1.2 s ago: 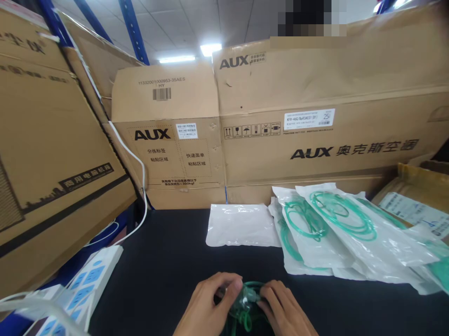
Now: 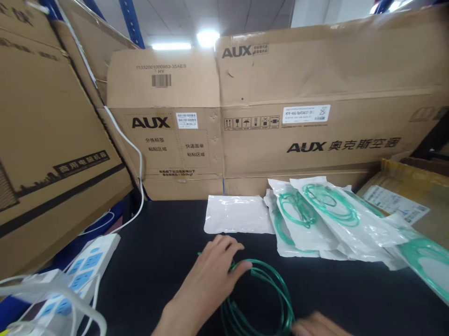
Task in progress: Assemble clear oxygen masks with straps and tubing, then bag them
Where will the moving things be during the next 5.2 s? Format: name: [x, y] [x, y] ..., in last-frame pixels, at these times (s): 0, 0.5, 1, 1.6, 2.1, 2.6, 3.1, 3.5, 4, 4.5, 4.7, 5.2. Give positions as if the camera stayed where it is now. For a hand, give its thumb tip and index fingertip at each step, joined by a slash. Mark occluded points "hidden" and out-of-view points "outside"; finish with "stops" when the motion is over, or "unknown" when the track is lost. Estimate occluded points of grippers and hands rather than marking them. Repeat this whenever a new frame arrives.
coiled green oxygen tubing: [257, 301] [282, 326] [277, 278] [182, 218] stops
clear oxygen mask: hidden [202, 278] [202, 278] [202, 278] [231, 300] [258, 284] [264, 282] [263, 286] [275, 279] [263, 288] [262, 295] [272, 286]
green elastic strap: hidden [213, 289] [213, 289] [213, 289] outside [248, 335] outside [257, 318] [240, 318] [215, 290] [215, 291] [217, 288]
left hand: [248, 261]/[244, 251] [264, 293]/[272, 285] [250, 252]/[251, 258] [166, 212]/[163, 213] [222, 301]/[239, 296] [249, 307]/[245, 290] [249, 313]/[252, 314] [253, 309]/[251, 322] [221, 279]/[223, 270] [244, 297]/[244, 308] [244, 298]/[246, 309] [235, 294]/[236, 304]

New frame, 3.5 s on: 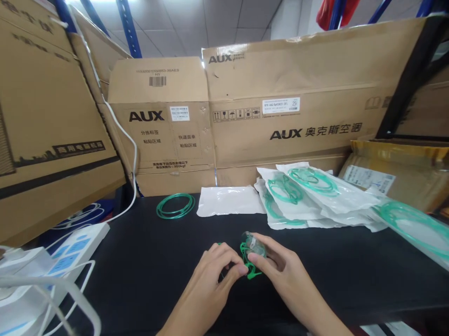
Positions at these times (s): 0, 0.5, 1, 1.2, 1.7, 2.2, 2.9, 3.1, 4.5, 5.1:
clear oxygen mask: [254, 248] [265, 240] [254, 251] [252, 256] [262, 247] [265, 241] [251, 255] [249, 252] [254, 257] [257, 256]
green elastic strap: [246, 264] [230, 266] [205, 249] [205, 249] [207, 247] [196, 251] [124, 276] stops
metal nose clip: hidden hidden hidden hidden hidden hidden [243, 255] [239, 247] [249, 250] [252, 252]
left hand: [243, 265]/[242, 279] [212, 242]/[215, 238] [235, 257]/[235, 271] [235, 258]/[237, 270] [226, 256]/[227, 267] [212, 257]/[215, 237] [231, 246]/[237, 254] [246, 243]/[253, 256] [249, 257]/[252, 262] [249, 261]/[251, 260]
right hand: [250, 253]/[247, 237] [261, 242]/[259, 231] [253, 254]/[246, 239] [249, 260]/[243, 248] [262, 247]/[257, 237] [261, 245]/[261, 232] [247, 264]/[240, 244] [247, 259]/[243, 233] [253, 253]/[247, 236] [256, 250]/[248, 239]

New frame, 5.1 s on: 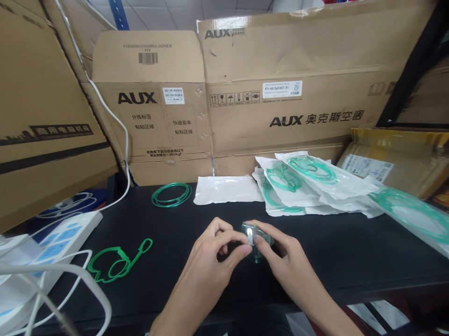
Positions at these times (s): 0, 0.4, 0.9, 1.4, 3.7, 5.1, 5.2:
clear oxygen mask: [254, 241] [255, 249] [249, 244] [252, 243] [201, 214] stops
metal nose clip: [250, 236] [250, 243] [238, 241] [240, 243] [180, 262] stops
left hand: [247, 246]/[248, 245] [245, 252]/[253, 235] [240, 251]/[243, 232] [241, 253]/[245, 238] [300, 310]/[302, 317] [293, 309]/[299, 317] [295, 305]/[301, 316]
right hand: [254, 234]/[245, 224] [253, 238]/[244, 236] [248, 245]/[246, 231] [248, 237]/[247, 232] [372, 191]/[366, 195] [355, 170]/[352, 171] [352, 171]/[348, 171]

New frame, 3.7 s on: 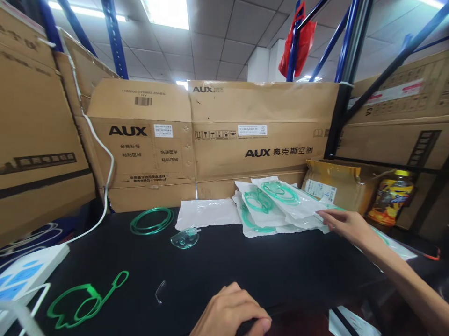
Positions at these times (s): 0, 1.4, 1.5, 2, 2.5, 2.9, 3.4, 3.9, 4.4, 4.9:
white and clear packaging bag: [289, 198] [288, 194] [292, 196] [301, 192] [259, 180] [229, 176] [217, 220] [212, 212] [209, 212] [208, 213]
coiled green oxygen tubing: [280, 191] [282, 190] [284, 192] [289, 189] [258, 178] [257, 207] [305, 201] [311, 203] [308, 202] [298, 207]
clear oxygen mask: hidden hidden hidden hidden [258, 168] [253, 200] [290, 196] [292, 196] [288, 196] [280, 204]
left hand: [268, 325]/[270, 332] [261, 325]/[266, 331] [262, 319]/[267, 329] [272, 192]/[277, 201] [242, 138]/[239, 167] [190, 144]/[199, 158] [203, 207]/[197, 193] [214, 217]/[228, 196] [231, 220]/[222, 209] unknown
right hand: [319, 212]/[318, 215] [308, 196]/[306, 196] [306, 196]/[304, 196] [304, 198]/[318, 190] [276, 205]/[270, 204] [268, 219]/[270, 210] [319, 214]/[323, 207] [325, 213]/[327, 204] [321, 211]/[320, 202] [312, 217]/[311, 208]

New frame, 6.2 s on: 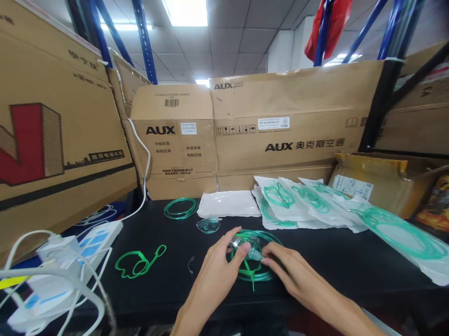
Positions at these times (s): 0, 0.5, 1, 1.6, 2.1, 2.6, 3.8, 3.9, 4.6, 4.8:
coiled green oxygen tubing: [255, 255] [258, 255] [263, 256] [267, 259] [278, 284] [289, 224] [179, 207] stops
clear oxygen mask: [246, 248] [254, 251] [255, 267] [248, 245] [255, 253] [263, 263] [263, 263] [263, 263] [247, 245] [251, 243]
green elastic strap: [249, 271] [245, 280] [247, 269] [249, 258] [263, 276] [263, 276] [263, 276] [263, 276] [247, 269] [251, 266]
left hand: [246, 242]/[243, 229] [264, 272]/[259, 256] [252, 275]/[249, 270] [262, 239]/[257, 225] [283, 257]/[282, 243] [270, 209]/[268, 216] [211, 223]/[210, 214] [232, 247]/[232, 229] [247, 245]/[252, 251] [245, 244]/[251, 254]
right hand: [266, 260]/[264, 265] [262, 264]/[265, 269] [274, 256]/[272, 271] [306, 302]/[296, 306] unknown

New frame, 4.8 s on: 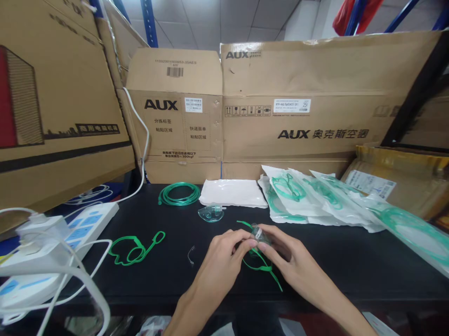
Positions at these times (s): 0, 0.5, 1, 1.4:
clear oxygen mask: [264, 239] [266, 240] [305, 227] [273, 249]
green elastic strap: [262, 264] [256, 254] [271, 246] [256, 261]
left hand: [255, 239]/[261, 250] [262, 251]/[262, 258] [250, 243]/[254, 246] [260, 252]/[260, 265]
right hand: [258, 245]/[252, 230] [261, 245]/[257, 229] [299, 217]/[296, 212] [267, 251]/[260, 240]

